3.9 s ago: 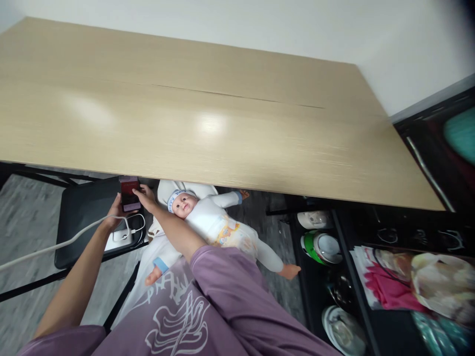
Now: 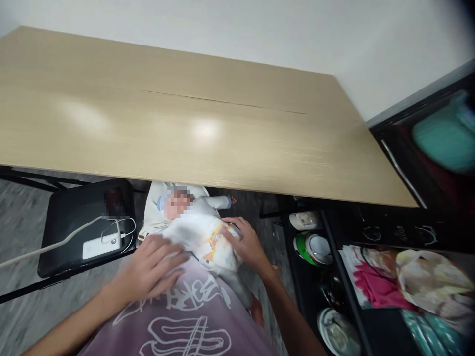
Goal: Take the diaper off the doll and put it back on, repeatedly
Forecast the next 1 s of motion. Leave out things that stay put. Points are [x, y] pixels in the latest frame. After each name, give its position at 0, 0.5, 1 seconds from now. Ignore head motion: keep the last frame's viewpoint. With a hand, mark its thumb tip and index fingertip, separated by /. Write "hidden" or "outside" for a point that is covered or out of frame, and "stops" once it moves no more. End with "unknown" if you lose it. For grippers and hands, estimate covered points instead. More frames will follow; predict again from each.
right hand: [225, 228]/[222, 221] [231, 213]/[228, 207] [240, 243]/[241, 259]

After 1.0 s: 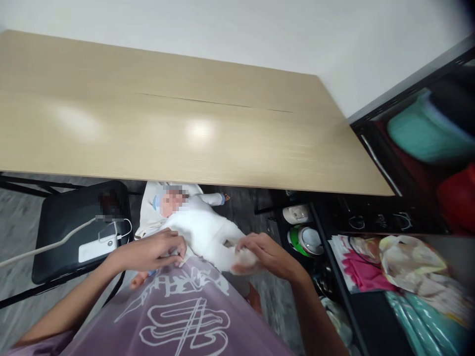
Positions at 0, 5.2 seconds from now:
baby doll in white outfit: [196, 225] [178, 235]
left hand: [187, 255]/[186, 257] [213, 277]/[217, 258]
right hand: [233, 237]/[234, 252] [200, 201]/[198, 196]

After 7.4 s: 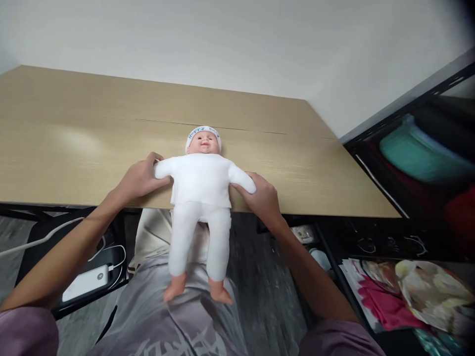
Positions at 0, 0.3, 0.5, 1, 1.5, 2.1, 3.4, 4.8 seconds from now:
baby doll in white outfit: [201, 188] [198, 160] [197, 142] [197, 117] [198, 115] [197, 111] stops
white diaper with orange print: [192, 222] [192, 222] [192, 222] [192, 222] [192, 222] [192, 222] [193, 239] [194, 221]
left hand: [170, 177]/[162, 162] [171, 154]/[162, 150] [172, 139]/[164, 135] [174, 118]/[162, 111] [168, 121]/[162, 108] [158, 119]/[156, 112] [193, 225]/[189, 233] [177, 226]/[175, 214]
right hand: [234, 181]/[240, 177] [226, 159]/[232, 155] [222, 142]/[228, 140] [223, 126]/[230, 119] [230, 127]/[234, 117] [235, 125]/[237, 121] [200, 225]/[202, 228] [185, 200]/[187, 180]

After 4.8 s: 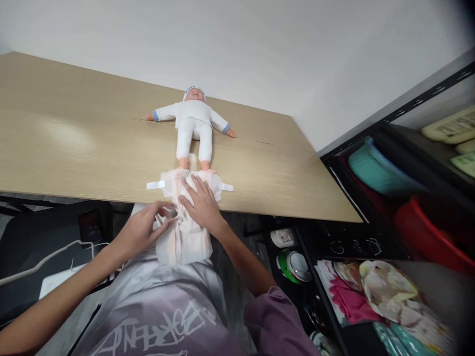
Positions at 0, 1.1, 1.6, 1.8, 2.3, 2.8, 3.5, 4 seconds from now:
baby doll in white outfit: [194, 116] [192, 107] [187, 102] [184, 100] [184, 98] [191, 107] stops
white diaper with orange print: [187, 218] [191, 212] [191, 173] [190, 167] [188, 151] stops
left hand: [171, 221]/[169, 209] [209, 137]/[219, 130] [208, 121]/[216, 109] [208, 119]/[216, 108] [206, 121]/[211, 111] [185, 143]/[190, 136] [166, 154]/[180, 156] [176, 161]/[176, 157]
right hand: [180, 198]/[182, 180] [179, 188]/[179, 170] [179, 141]/[183, 136] unknown

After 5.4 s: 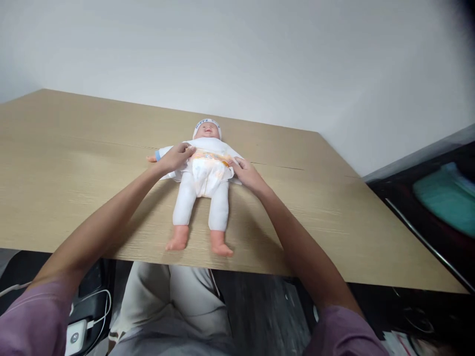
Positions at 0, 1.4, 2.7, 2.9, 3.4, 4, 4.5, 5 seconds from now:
left hand: [196, 149]/[190, 156] [228, 180]/[227, 161] [188, 159]/[187, 153] [180, 157]/[180, 151] [177, 180]/[176, 179] [172, 173]/[160, 177] [202, 147]/[194, 159] [194, 154]/[189, 157]

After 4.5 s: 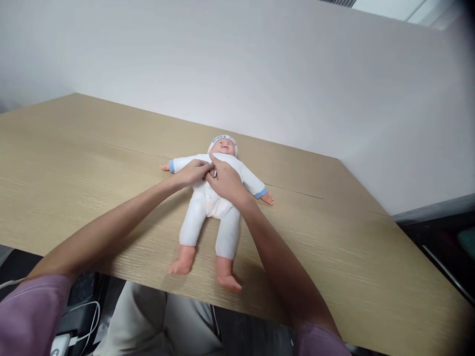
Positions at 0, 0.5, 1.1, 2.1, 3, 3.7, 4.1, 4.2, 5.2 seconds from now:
left hand: [219, 164]/[208, 174] [208, 169]/[203, 171] [212, 226]/[204, 226] [211, 209]/[201, 212] [212, 209]/[201, 206] [213, 206]/[207, 201] [212, 198]/[207, 203] [210, 198]/[205, 203] [197, 168]/[190, 160]
right hand: [205, 172]/[204, 156] [210, 168]/[208, 156] [225, 234]/[216, 235] [211, 221]/[214, 210] [222, 212]/[228, 213] [219, 213]/[223, 219] [224, 209]/[225, 215] [225, 210]/[227, 214] [243, 181]/[247, 169]

